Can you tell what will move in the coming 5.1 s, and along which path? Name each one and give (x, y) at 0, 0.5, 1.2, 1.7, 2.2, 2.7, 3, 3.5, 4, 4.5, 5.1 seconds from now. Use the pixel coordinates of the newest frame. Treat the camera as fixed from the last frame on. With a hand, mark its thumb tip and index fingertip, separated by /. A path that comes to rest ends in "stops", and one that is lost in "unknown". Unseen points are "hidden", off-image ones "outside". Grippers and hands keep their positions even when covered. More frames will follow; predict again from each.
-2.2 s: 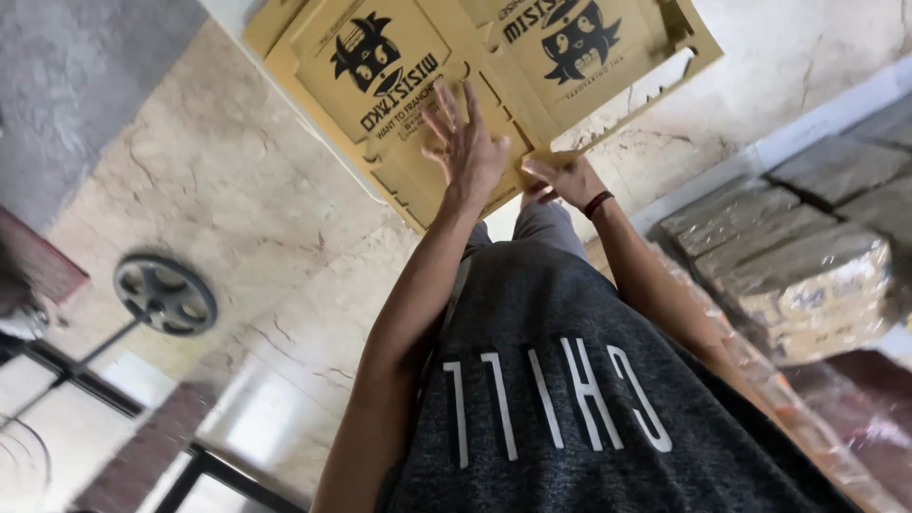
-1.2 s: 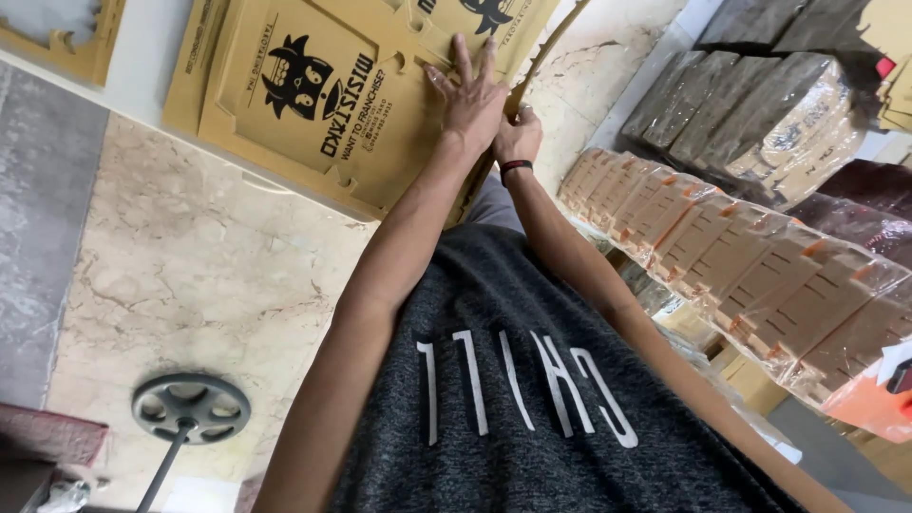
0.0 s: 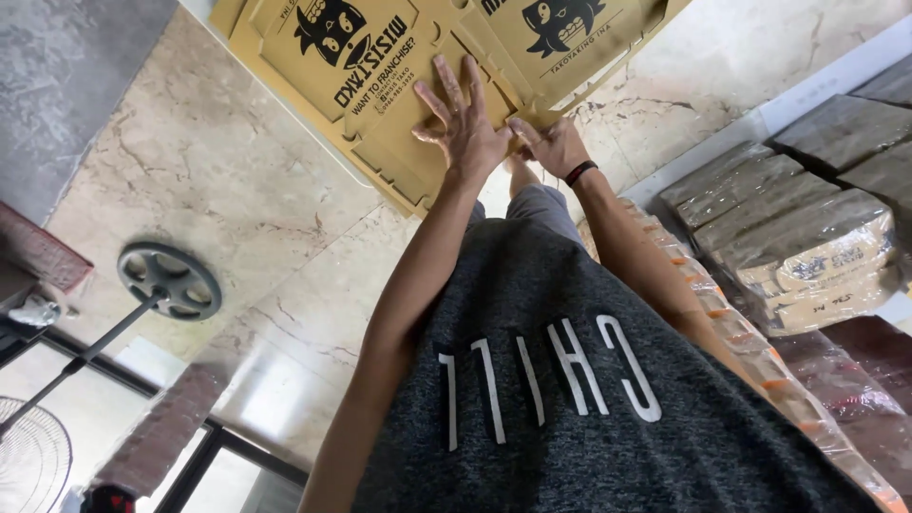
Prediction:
die-cut cardboard waste frame: (470, 29) (479, 38) (497, 85) (507, 135) (523, 109) outside outside outside (454, 16) (438, 3) (435, 2)
left hand: (510, 129)/(464, 59) (490, 134)/(467, 68) (441, 151)/(490, 132) (447, 147)/(490, 133) (428, 156)/(468, 135) (375, 151)/(311, 106) (367, 148)/(331, 101) (362, 151)/(345, 123) (361, 144)/(350, 115) (354, 149)/(342, 105) (364, 146)/(336, 112)
right hand: (512, 130)/(518, 147) (511, 136)/(511, 164) (478, 151)/(490, 182) (464, 180)/(463, 198) (422, 225)/(437, 228) outside outside outside (549, 119)/(517, 102) (511, 88)/(492, 80) (504, 110)/(510, 101)

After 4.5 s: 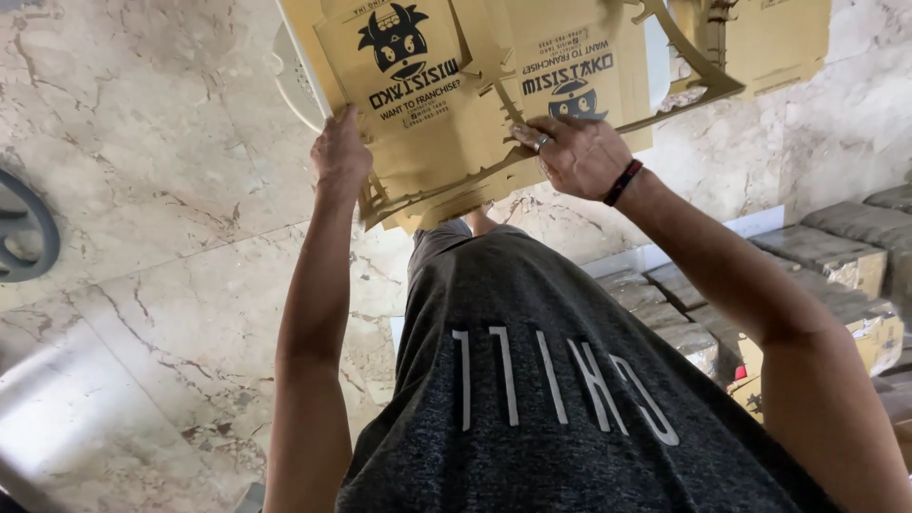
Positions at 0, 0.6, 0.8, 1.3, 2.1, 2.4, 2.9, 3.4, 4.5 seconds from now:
left hand: (353, 147)/(358, 105) (371, 147)/(358, 107) (362, 145)/(355, 104) (363, 140)/(349, 93) (372, 171)/(376, 179) (367, 174)/(369, 180) (372, 148)/(337, 138) (347, 149)/(339, 88) (355, 139)/(361, 110)
right hand: (540, 147)/(526, 136) (526, 162)/(530, 158) (532, 124)/(521, 114) (528, 126)/(508, 108) (536, 173)/(541, 170) (533, 174)/(538, 172) (535, 172)/(531, 167) (536, 171)/(511, 154) (522, 193)/(505, 176)

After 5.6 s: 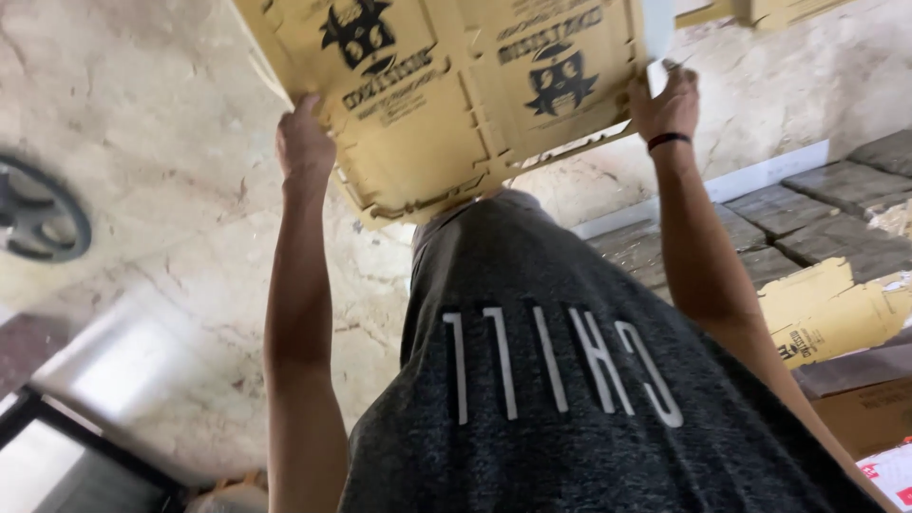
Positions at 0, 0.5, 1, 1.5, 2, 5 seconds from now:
die-cut cardboard waste frame: (453, 43) (477, 74) (468, 40) (468, 40) (460, 37) outside
left hand: (317, 140)/(319, 99) (320, 132)/(324, 96) (316, 135)/(322, 87) (328, 145)/(326, 117) (295, 140)/(313, 115) outside
right hand: (630, 84)/(665, 64) (637, 31)/(649, 9) outside outside outside unknown

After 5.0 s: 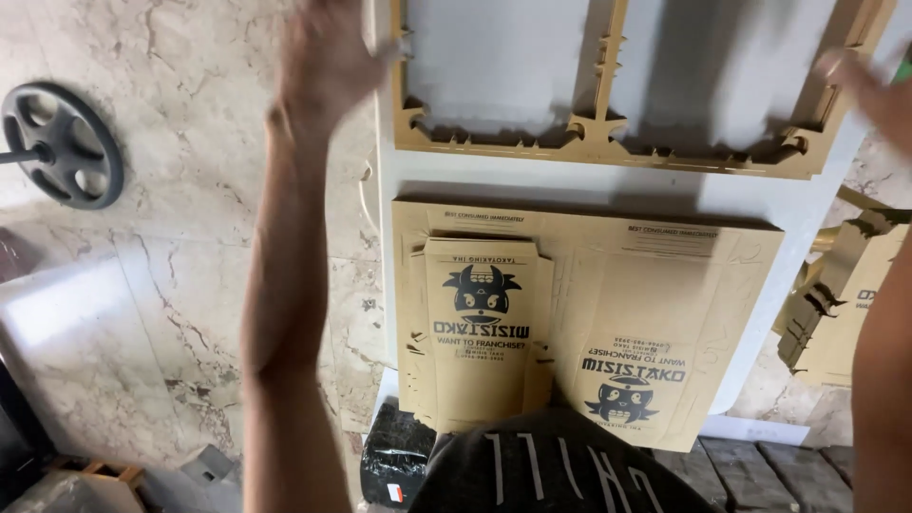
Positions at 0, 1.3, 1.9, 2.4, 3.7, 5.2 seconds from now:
stack of printed cardboard box blanks: (479, 339) (479, 339) (478, 331) (513, 349) outside (885, 338)
bunch of large printed cardboard sheets: (577, 325) (577, 325) (577, 325) (577, 325) (577, 325) (557, 338)
left hand: (414, 70)/(404, 13) (423, 203)/(433, 181) (464, 427)/(420, 389) (470, 438)/(456, 391) outside/(740, 486) (404, 403)/(394, 386)

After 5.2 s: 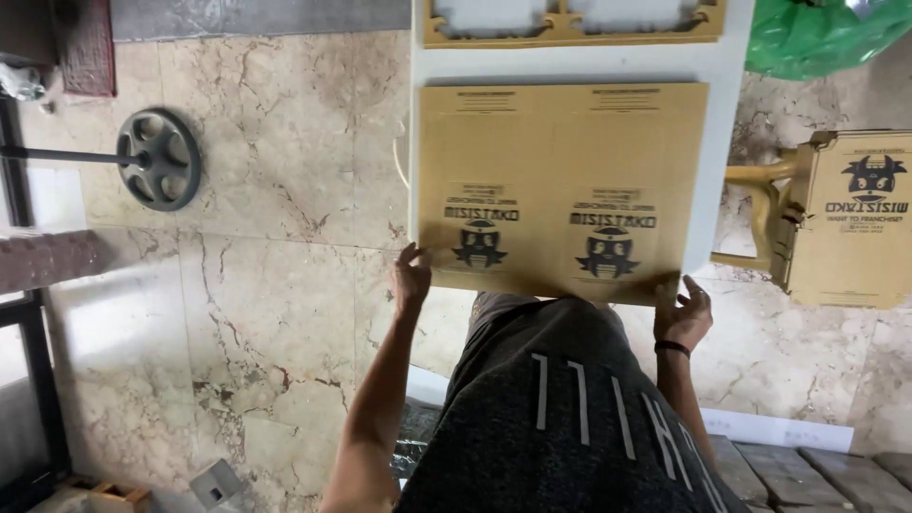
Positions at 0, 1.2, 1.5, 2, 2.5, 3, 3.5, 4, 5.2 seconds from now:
bunch of large printed cardboard sheets: (556, 188) (541, 185) (544, 181) (548, 186) (551, 197) (550, 207) (551, 212) (560, 210) (589, 203)
left hand: (429, 252)/(421, 243) (424, 254)/(418, 237) (421, 248)/(415, 236) (426, 250)/(426, 234) (418, 274)/(408, 254) (445, 285)/(425, 264) (620, 293)/(663, 246) (620, 277)/(665, 242) (631, 296)/(667, 246)
right hand: (662, 285)/(681, 276) (658, 260)/(676, 268) (658, 267)/(664, 272) (655, 273)/(651, 281) (647, 287)/(641, 296) (659, 308)/(650, 316) (626, 314)/(629, 325) (637, 310)/(627, 315) (651, 307)/(643, 315)

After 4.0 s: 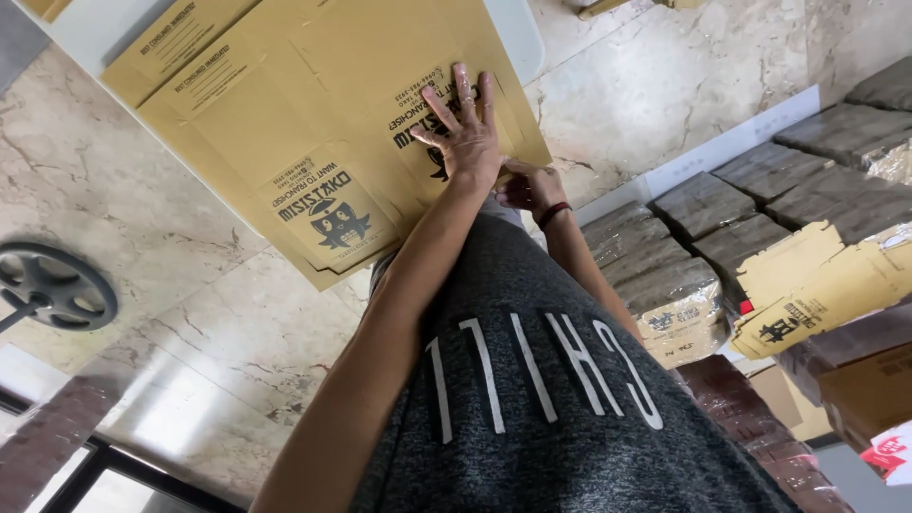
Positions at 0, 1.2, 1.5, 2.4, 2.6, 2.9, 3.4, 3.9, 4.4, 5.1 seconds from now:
bunch of large printed cardboard sheets: (349, 121) (355, 102) (346, 100) (329, 111) (332, 112) (326, 113) (329, 104) (329, 89) (333, 102) (321, 95)
left hand: (465, 144)/(483, 73) (493, 152)/(489, 76) (487, 118)/(471, 65) (479, 39)/outside (482, 50)/outside (467, 57)/outside (464, 70)/outside (453, 67)/outside (453, 63)/outside (440, 46)/outside
right hand: (504, 165)/(501, 175) (507, 160)/(507, 170) (534, 107)/(531, 125) (475, 62)/(475, 95) (475, 73)/(476, 109) (480, 61)/(481, 107) (483, 49)/(483, 96) (475, 43)/(485, 95) (461, 48)/(474, 67) (450, 18)/(462, 68)

